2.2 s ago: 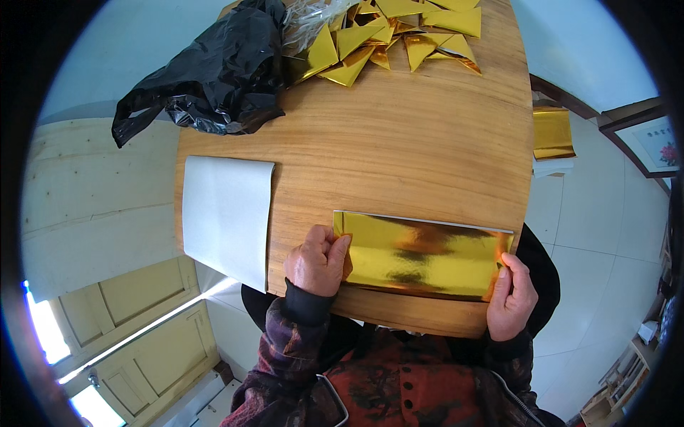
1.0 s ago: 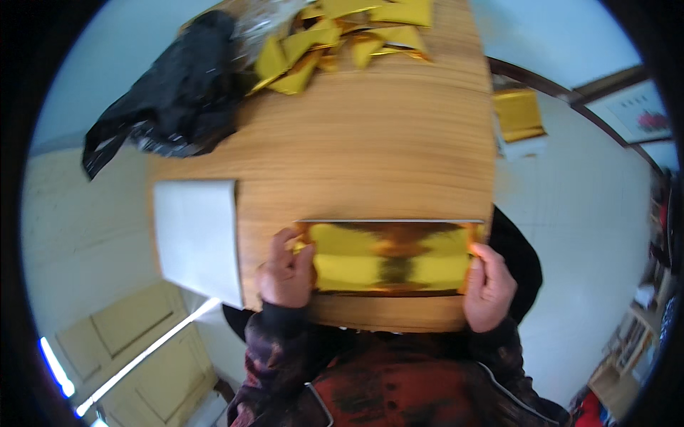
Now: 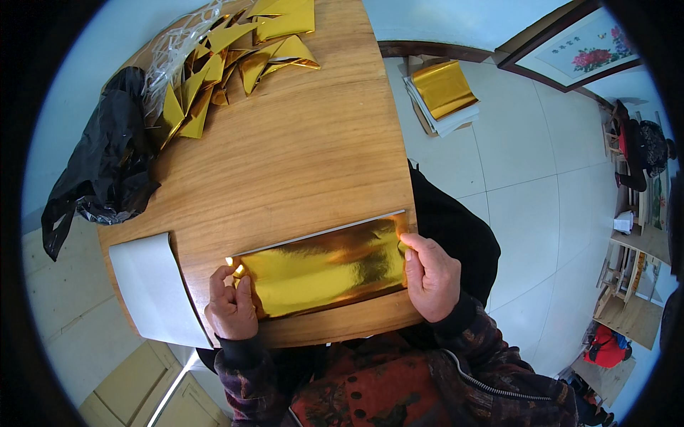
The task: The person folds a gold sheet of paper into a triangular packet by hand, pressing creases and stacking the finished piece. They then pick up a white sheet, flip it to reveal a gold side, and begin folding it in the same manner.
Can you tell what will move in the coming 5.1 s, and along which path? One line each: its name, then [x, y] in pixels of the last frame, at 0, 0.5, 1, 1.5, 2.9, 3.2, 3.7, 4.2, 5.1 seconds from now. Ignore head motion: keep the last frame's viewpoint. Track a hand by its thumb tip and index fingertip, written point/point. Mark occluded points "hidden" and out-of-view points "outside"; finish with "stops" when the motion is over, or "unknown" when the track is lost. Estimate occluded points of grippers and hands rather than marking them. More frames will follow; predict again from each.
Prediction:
gold foil paper sheet: [325, 267] [325, 266] [325, 266] [325, 267] [322, 251] [322, 249] [319, 244] [319, 240] [308, 246]
right hand: [412, 251]/[405, 238] [410, 253]/[405, 231] [412, 251]/[405, 231] [412, 249]/[406, 230] [391, 258]/[400, 217] [390, 260]/[400, 215] [395, 260]/[400, 210] [400, 252]/[399, 208] [416, 238]/[397, 210]

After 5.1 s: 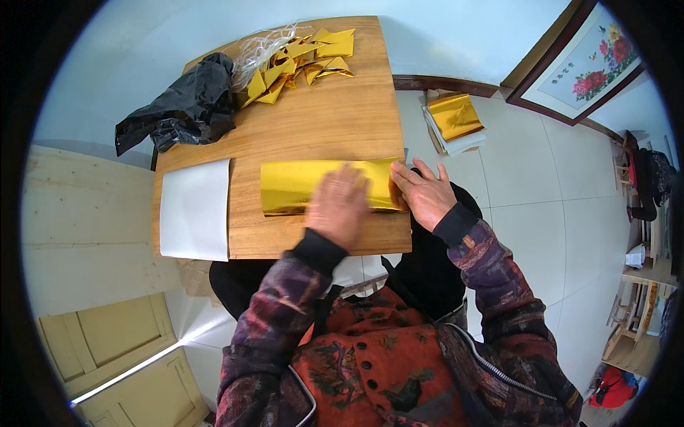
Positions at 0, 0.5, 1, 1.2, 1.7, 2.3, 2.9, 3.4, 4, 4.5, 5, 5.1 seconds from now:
gold foil paper sheet: [329, 186] [336, 192] [335, 191] [335, 190] [336, 190] [339, 190] [341, 193] [338, 199] [345, 213] [342, 211] [337, 199] [337, 200]
left hand: [358, 206]/[356, 179] [392, 246]/[392, 204] [396, 253]/[400, 214] unknown
right hand: [410, 196]/[396, 173] [410, 197]/[396, 173] [408, 198]/[396, 173] [402, 201]/[396, 173] [404, 209]/[398, 172] [408, 210]/[401, 171] [411, 212]/[403, 172] [410, 219]/[402, 178] [418, 229]/[410, 188] [413, 228]/[404, 187] [406, 218]/[398, 179] [405, 218]/[398, 178]

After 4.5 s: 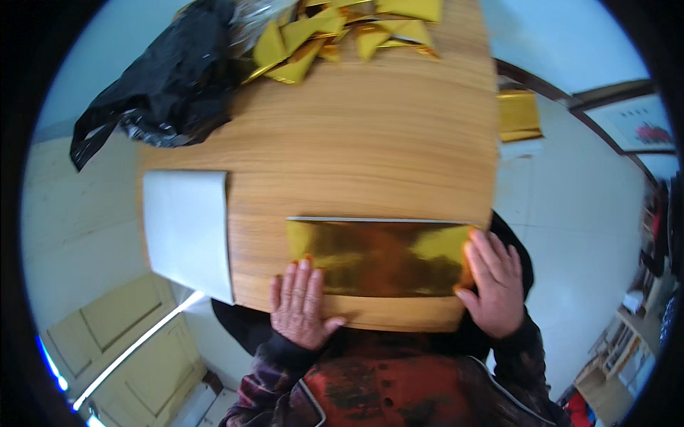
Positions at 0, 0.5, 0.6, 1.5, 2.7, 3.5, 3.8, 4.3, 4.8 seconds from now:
gold foil paper sheet: [383, 257] [379, 243] [378, 241] [379, 234] [377, 227] [340, 250] [343, 256] [341, 246] [349, 243]
left hand: [349, 320]/[314, 269] [448, 317]/[451, 261] [442, 314]/[448, 261] [324, 286]/[319, 258] [334, 291]/[319, 255] [355, 290]/[344, 246] [355, 303]/[340, 257] [348, 270]/[335, 220] [294, 214]/[275, 173]
right hand: [462, 293]/[469, 246] [457, 276]/[465, 234] [456, 276]/[466, 234] [410, 271]/[426, 231] [446, 226]/[464, 193] [438, 306]/[449, 284] [375, 334]/[375, 307] [361, 321]/[357, 286] [375, 298]/[363, 280]

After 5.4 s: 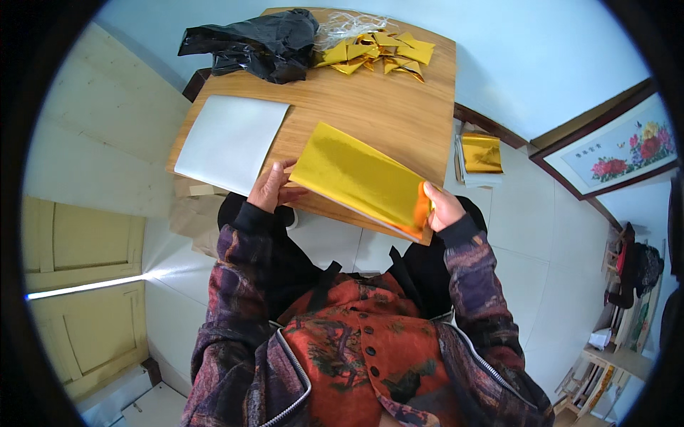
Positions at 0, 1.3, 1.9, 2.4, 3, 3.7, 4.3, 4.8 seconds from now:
gold foil paper sheet: [362, 179] [368, 180] [369, 180] [364, 179] [364, 182] [370, 184] [387, 176] [370, 179]
left hand: [273, 160]/[292, 160] [372, 251]/[393, 215] [367, 247]/[392, 216] [388, 218]/[391, 185] [353, 199]/[343, 162] [347, 161]/[352, 148] [355, 150]/[357, 143] [326, 191]/[342, 175]
right hand: [428, 179]/[410, 180] [417, 221]/[414, 204] [403, 247]/[407, 212] [414, 210]/[416, 189] [392, 209]/[402, 174] [385, 207]/[397, 176] [424, 185]/[442, 160] [403, 238]/[406, 219]

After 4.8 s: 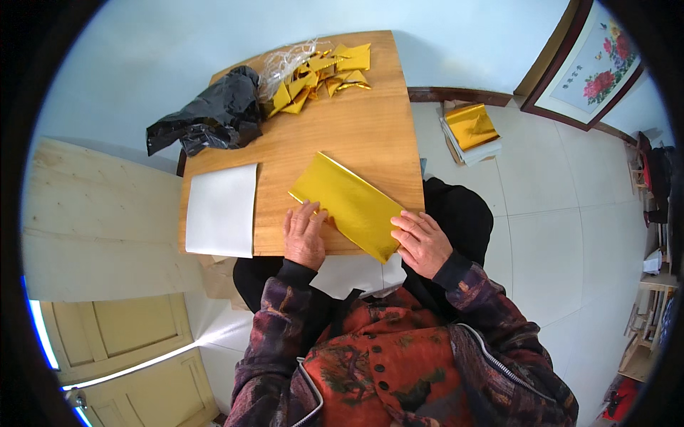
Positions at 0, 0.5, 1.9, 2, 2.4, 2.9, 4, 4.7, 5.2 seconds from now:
gold foil paper sheet: [351, 205] [349, 205] [348, 211] [348, 210] [343, 203] [348, 191] [354, 194] [343, 191] [335, 188]
left hand: [316, 230]/[324, 211] [358, 231]/[352, 197] [369, 263]/[381, 246] [364, 269]/[382, 245] [336, 208]/[333, 178] [344, 192]/[328, 167] [327, 187]/[309, 159] [317, 202]/[299, 177] [373, 246]/[365, 204]
right hand: [402, 250]/[397, 232] [365, 260]/[365, 224] [416, 244]/[412, 230] [417, 241]/[413, 228] [370, 240]/[363, 213] [349, 212]/[345, 185] [401, 247]/[407, 206] [401, 288]/[398, 246] [393, 212]/[389, 186]

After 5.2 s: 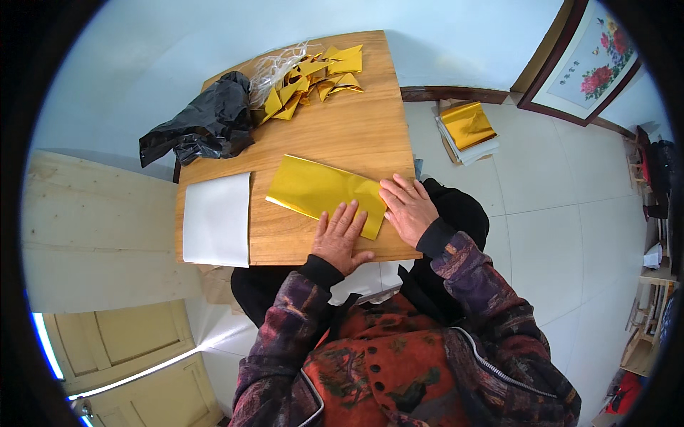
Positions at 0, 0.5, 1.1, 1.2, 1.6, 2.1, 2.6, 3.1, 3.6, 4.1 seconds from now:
gold foil paper sheet: [329, 195] [332, 203] [334, 211] [336, 213] [338, 213] [335, 211] [331, 205] stops
left hand: [368, 252]/[360, 211] [359, 271]/[360, 234] [367, 277]/[369, 233] [366, 274]/[369, 236] [358, 263]/[363, 252] [357, 259]/[362, 251] [346, 221]/[345, 222] [349, 214]/[345, 216] stops
right hand: [388, 217]/[384, 192] [397, 243]/[392, 216] [404, 232]/[400, 220] [409, 236]/[404, 224] [412, 236]/[407, 223] [408, 235]/[404, 227] [402, 231]/[405, 227] stops

